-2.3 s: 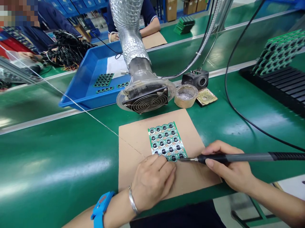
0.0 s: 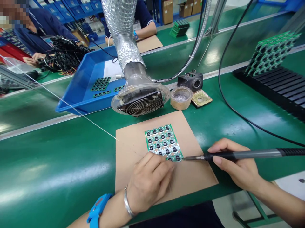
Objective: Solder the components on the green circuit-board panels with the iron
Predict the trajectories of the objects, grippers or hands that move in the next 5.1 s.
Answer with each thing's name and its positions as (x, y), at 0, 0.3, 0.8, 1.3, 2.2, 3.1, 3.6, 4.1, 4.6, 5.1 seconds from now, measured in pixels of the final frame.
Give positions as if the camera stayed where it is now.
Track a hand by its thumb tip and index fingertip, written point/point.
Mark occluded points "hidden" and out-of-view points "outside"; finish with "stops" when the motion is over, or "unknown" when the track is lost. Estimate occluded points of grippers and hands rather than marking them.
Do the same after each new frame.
soldering iron: (239, 155) (240, 155) (234, 116) (242, 93) (204, 89) (204, 89) (204, 89) (204, 89) (204, 89) (217, 88)
green circuit-board panel: (163, 144) (164, 147) (164, 147) (164, 147) (164, 147) (157, 156) (160, 155) (160, 155) (163, 157) (163, 156)
thin silver solder wire: (85, 117) (74, 119) (66, 122) (71, 116) (79, 106) (74, 108) (78, 99) (77, 96) (90, 102) (94, 110)
left hand: (169, 169)/(174, 165) (158, 164)/(163, 161) (129, 143)/(129, 138) (132, 144)/(133, 139) (146, 158)/(146, 149) (127, 148)/(139, 144) (143, 158)/(147, 145) (144, 161)/(150, 150) (157, 182)/(163, 164) (158, 182)/(166, 167)
right hand: (213, 155)/(211, 153) (214, 154)/(212, 152) (214, 113)/(214, 111) (223, 89)/(223, 87) (173, 132)/(173, 129) (175, 159)/(167, 163) (169, 158)/(158, 153) (171, 146)/(163, 143) (206, 95)/(208, 94) (213, 88)/(215, 84)

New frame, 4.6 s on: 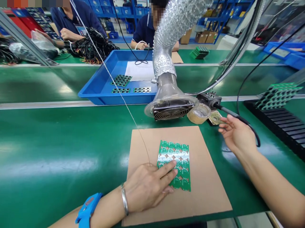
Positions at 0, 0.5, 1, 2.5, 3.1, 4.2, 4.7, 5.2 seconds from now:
soldering iron: (227, 111) (238, 113) (237, 142) (234, 153) (222, 148) (234, 149) (235, 147) (234, 145)
thin silver solder wire: (122, 96) (123, 104) (123, 104) (118, 108) (117, 108) (124, 103) (124, 104) (123, 99)
left hand: (172, 189)/(178, 172) (171, 189)/(180, 176) (177, 189)/(188, 170) (177, 190)/(184, 174) (177, 191)/(186, 175) (183, 184)/(185, 158) (183, 183)/(188, 161) (177, 167)/(180, 148)
right hand: (226, 117)/(227, 116) (234, 113)/(235, 109) (227, 137)/(220, 128) (217, 156)/(214, 154) (202, 151)/(201, 150) (216, 150)/(215, 149) (217, 147)/(216, 145) (218, 144)/(218, 142)

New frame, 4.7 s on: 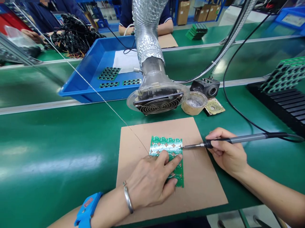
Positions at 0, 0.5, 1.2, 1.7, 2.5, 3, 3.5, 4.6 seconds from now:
soldering iron: (231, 141) (230, 138) (227, 140) (219, 151) (217, 151) (216, 158) (216, 156) (208, 158)
thin silver solder wire: (103, 99) (102, 95) (89, 106) (83, 108) (85, 109) (81, 111) stops
left hand: (175, 180)/(181, 156) (169, 163)/(172, 144) (149, 190)/(154, 168) (151, 189)/(156, 171) (154, 196)/(160, 174) (154, 195)/(160, 173) (152, 195)/(159, 178) (152, 195)/(161, 181)
right hand: (211, 141)/(211, 139) (213, 137)/(213, 135) (212, 138)/(211, 135) (202, 150)/(201, 147) (200, 151)/(198, 148) (195, 164)/(193, 164) (197, 161)/(195, 161) (186, 162)/(184, 162)

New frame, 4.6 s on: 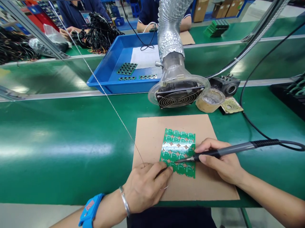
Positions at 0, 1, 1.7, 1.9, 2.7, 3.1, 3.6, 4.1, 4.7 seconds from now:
soldering iron: (224, 151) (230, 149) (212, 147) (211, 147) (209, 147) (216, 144) (253, 155) (291, 111) (251, 94)
thin silver solder wire: (109, 99) (106, 99) (97, 100) (99, 100) (99, 101) (101, 99) (112, 99) (116, 67) (94, 76)
left hand: (165, 180)/(173, 169) (163, 173)/(168, 161) (162, 173)/(164, 168) (162, 173)/(164, 168) (161, 173)/(164, 168) (161, 173)/(164, 167) (160, 173)/(167, 167) (168, 166)/(175, 164) (156, 141)/(158, 143)
right hand: (200, 154)/(198, 154) (209, 150)/(206, 148) (190, 151)/(188, 150) (190, 151)/(188, 150) (188, 151)/(186, 150) (196, 148)/(194, 146) (229, 154)/(225, 150) (262, 104)/(259, 100) (238, 89)/(236, 89)

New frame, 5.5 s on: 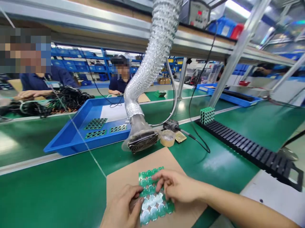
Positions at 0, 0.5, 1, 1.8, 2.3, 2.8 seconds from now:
green circuit-board panel: (155, 194) (155, 187) (155, 192) (154, 192) (148, 195) hidden
thin silver solder wire: (82, 139) (88, 151) stops
right hand: (170, 191)/(155, 177) (166, 177)/(158, 159) (166, 178)/(159, 179) (163, 172)/(162, 169) (158, 175)/(163, 174) unknown

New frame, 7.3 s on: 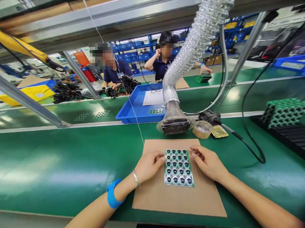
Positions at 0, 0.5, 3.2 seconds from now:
soldering iron: (225, 127) (225, 127) (257, 137)
thin silver solder wire: (133, 111) (133, 111) (140, 127)
left hand: (166, 159)/(165, 160) (170, 185)/(166, 155) (162, 161)/(159, 164)
right hand: (194, 153)/(190, 151) (191, 190)/(183, 150) (244, 132)/(239, 129)

